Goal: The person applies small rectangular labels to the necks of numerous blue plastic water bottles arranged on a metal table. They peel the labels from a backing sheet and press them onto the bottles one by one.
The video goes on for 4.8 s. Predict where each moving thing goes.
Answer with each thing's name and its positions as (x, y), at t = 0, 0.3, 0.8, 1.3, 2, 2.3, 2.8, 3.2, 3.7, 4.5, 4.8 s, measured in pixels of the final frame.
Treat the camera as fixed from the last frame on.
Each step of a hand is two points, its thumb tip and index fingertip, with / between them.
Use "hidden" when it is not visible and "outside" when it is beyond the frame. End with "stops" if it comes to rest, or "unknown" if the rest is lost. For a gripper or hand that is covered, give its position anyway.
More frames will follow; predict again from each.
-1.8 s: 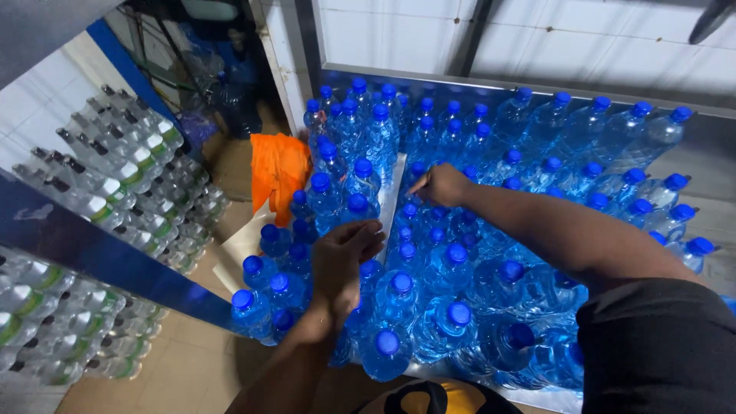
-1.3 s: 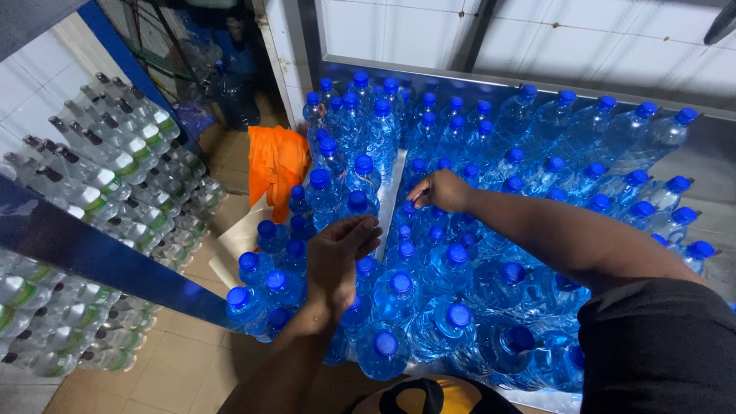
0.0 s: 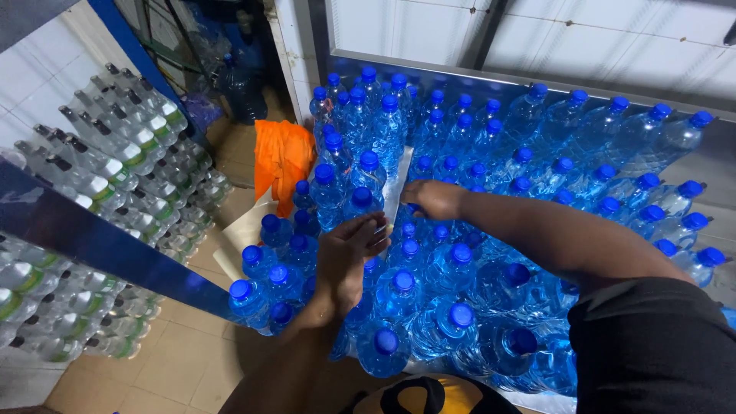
thin stack of clear neck labels: (375, 228) (374, 228) (405, 214) (378, 217) (374, 232) (368, 238) (388, 213) hidden hidden hidden hidden
clear plastic neck label: hidden hidden (420, 207) (427, 164) (419, 174) hidden hidden hidden hidden hidden hidden
clear plastic neck label: hidden hidden hidden hidden hidden hidden hidden (408, 212) (451, 168) (453, 173) (451, 167)
left hand: (375, 219)/(381, 213) (380, 219)/(377, 215) (415, 211)/(413, 207) (381, 213)/(382, 202) (372, 228)/(380, 213) (375, 227)/(378, 224) (397, 221)/(403, 210) (404, 212)/(410, 204) (441, 273)/(427, 245) (443, 283)/(436, 254) (443, 285)/(438, 254)
right hand: (413, 219)/(407, 206) (406, 168)/(409, 161) (417, 203)/(418, 201) (445, 163)/(430, 166) (417, 183)/(411, 167) (410, 208)/(409, 172) (382, 238)/(384, 202) (417, 211)/(416, 203) (457, 178)/(447, 174) (450, 181)/(451, 181) (446, 179)/(449, 171)

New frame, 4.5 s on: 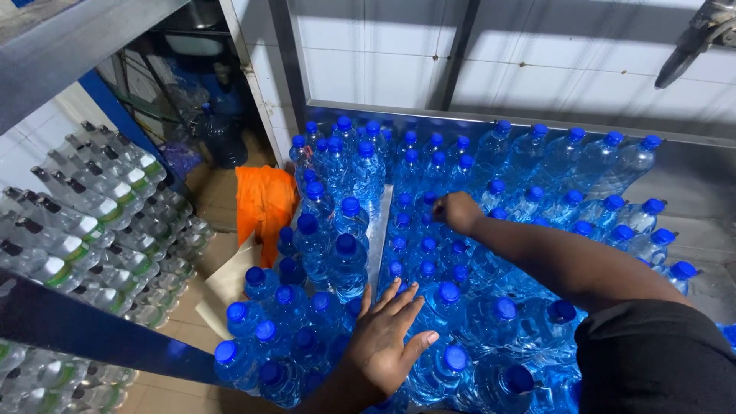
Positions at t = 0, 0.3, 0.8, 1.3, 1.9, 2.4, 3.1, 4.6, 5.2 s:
thick stack of clear neck labels: hidden hidden hidden hidden hidden hidden hidden (568, 248) (393, 241)
left hand: (434, 329)/(425, 296) (434, 331)/(426, 297) (420, 340)/(415, 304) (478, 346)/(477, 282) outside unknown
right hand: (432, 216)/(432, 216) (427, 215)/(429, 207) (414, 245)/(419, 207) (493, 291)/(484, 225) outside outside outside (569, 241)/(580, 242) (460, 204)/(437, 198)

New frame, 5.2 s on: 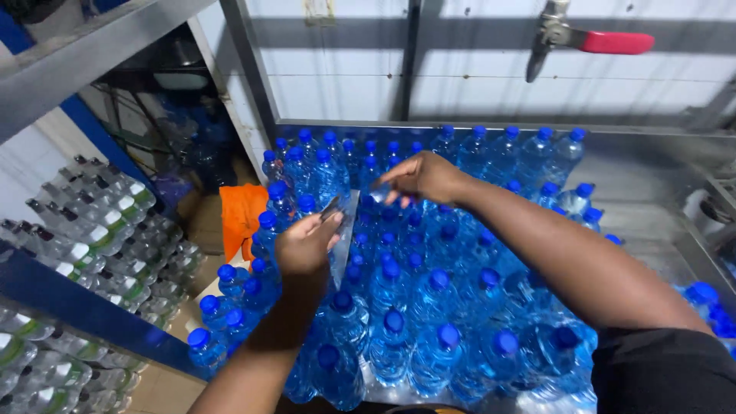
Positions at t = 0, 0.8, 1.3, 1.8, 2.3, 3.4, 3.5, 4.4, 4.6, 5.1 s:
thick stack of clear neck labels: (331, 209) (327, 233) (329, 237) (321, 242) (329, 230) (318, 251) (322, 252) (317, 261) stops
clear plastic neck label: (377, 192) (416, 196) (410, 205) hidden hidden hidden hidden hidden hidden hidden
clear plastic neck label: hidden hidden hidden hidden (341, 220) (416, 181) (413, 184) (421, 188) (416, 176) (409, 193)
left hand: (346, 215)/(337, 212) (329, 237)/(336, 232) (333, 238)/(337, 239) (325, 238)/(328, 241) (336, 232)/(336, 236) (323, 253)/(330, 248) (328, 254)/(332, 248) (327, 261)/(330, 260) stops
right hand: (396, 183)/(378, 180) (418, 211)/(418, 205) (418, 214)/(424, 215) (360, 217)/(355, 205) (343, 220)/(339, 212) (423, 186)/(418, 189) (422, 190)/(421, 196) (420, 189)/(418, 191) (419, 186)/(418, 184) (415, 197)/(419, 201)

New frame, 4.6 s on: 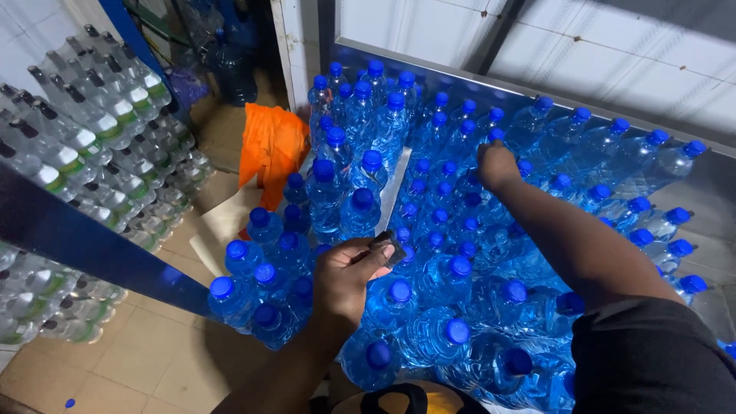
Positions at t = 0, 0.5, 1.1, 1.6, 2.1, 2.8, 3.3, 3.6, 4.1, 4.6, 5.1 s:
thick stack of clear neck labels: (388, 248) (390, 247) (407, 244) (398, 233) (370, 250) (366, 248) (367, 251) (361, 242) (377, 234) (379, 250) (365, 260)
clear plastic neck label: (483, 153) (469, 170) hidden hidden hidden hidden hidden hidden hidden hidden hidden
clear plastic neck label: hidden hidden (419, 249) (413, 239) (464, 149) (463, 146) hidden hidden hidden hidden hidden
clear plastic neck label: hidden hidden hidden hidden hidden hidden hidden hidden (393, 232) (448, 136) (440, 146)
left hand: (390, 246)/(393, 245) (394, 247)/(394, 244) (420, 240)/(413, 237) (405, 236)/(400, 236) (370, 247)/(373, 235) (366, 246)/(368, 241) (366, 248)/(369, 241) (365, 246)/(368, 239) (383, 240)/(380, 239) (380, 247)/(384, 254) (365, 258)/(373, 253)
right hand: (483, 166)/(482, 162) (476, 177)/(477, 181) (416, 245)/(417, 232) (434, 244)/(410, 224) (463, 157)/(455, 150) (450, 163)/(454, 152) (424, 186)/(444, 153) (410, 181)/(413, 177) (394, 231)/(390, 225) (453, 138)/(448, 144) (440, 138)/(442, 159)

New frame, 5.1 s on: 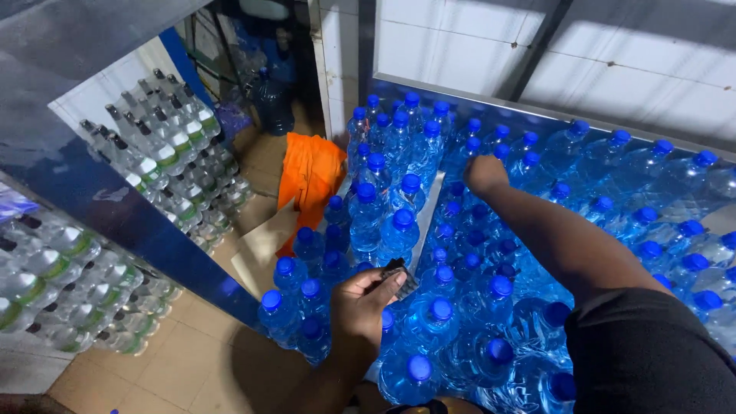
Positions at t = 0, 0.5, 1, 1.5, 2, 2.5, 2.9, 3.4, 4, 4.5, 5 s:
thick stack of clear neck labels: (399, 278) (399, 284) (396, 285) (390, 282) (399, 288) outside outside (436, 373) (396, 310) (373, 312) (380, 304)
clear plastic neck label: (469, 169) (461, 184) (466, 179) (460, 182) hidden hidden hidden hidden hidden hidden hidden
clear plastic neck label: hidden hidden hidden hidden hidden hidden hidden (447, 409) (554, 155) (532, 145) hidden
left hand: (400, 276)/(407, 271) (401, 281)/(409, 278) (397, 282)/(405, 278) (391, 281)/(399, 279) (405, 293)/(404, 281) outside outside (440, 379)/(449, 362) (400, 299)/(394, 281) (377, 306)/(375, 290) (393, 299)/(381, 283)
right hand: (469, 162)/(471, 182) (457, 185)/(455, 186) (465, 185)/(459, 184) (452, 192)/(454, 182) (459, 194)/(462, 189) outside outside outside (554, 156)/(542, 160) (534, 153)/(525, 155) (508, 168)/(527, 134)

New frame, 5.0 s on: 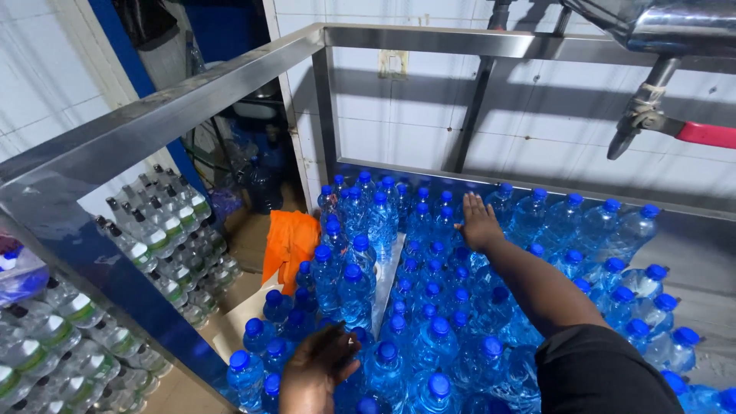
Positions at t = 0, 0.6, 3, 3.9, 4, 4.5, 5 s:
thick stack of clear neck labels: (337, 343) (346, 317) (397, 366) (341, 311) (340, 311) (340, 312) (338, 330)
clear plastic neck label: hidden hidden hidden (351, 322) (352, 320) (355, 303) (459, 203)
left hand: (346, 336)/(339, 325) (349, 318)/(356, 307) (411, 367)/(422, 365) (341, 311)/(351, 294) (340, 313)/(350, 300) (343, 316)/(353, 313) (339, 319)/(341, 311)
right hand: (453, 223)/(464, 194) (359, 330)/(361, 314) (432, 197)/(461, 185) (350, 311)/(353, 320) (352, 312)/(354, 326) (380, 290)/(353, 295) (458, 197)/(460, 209)

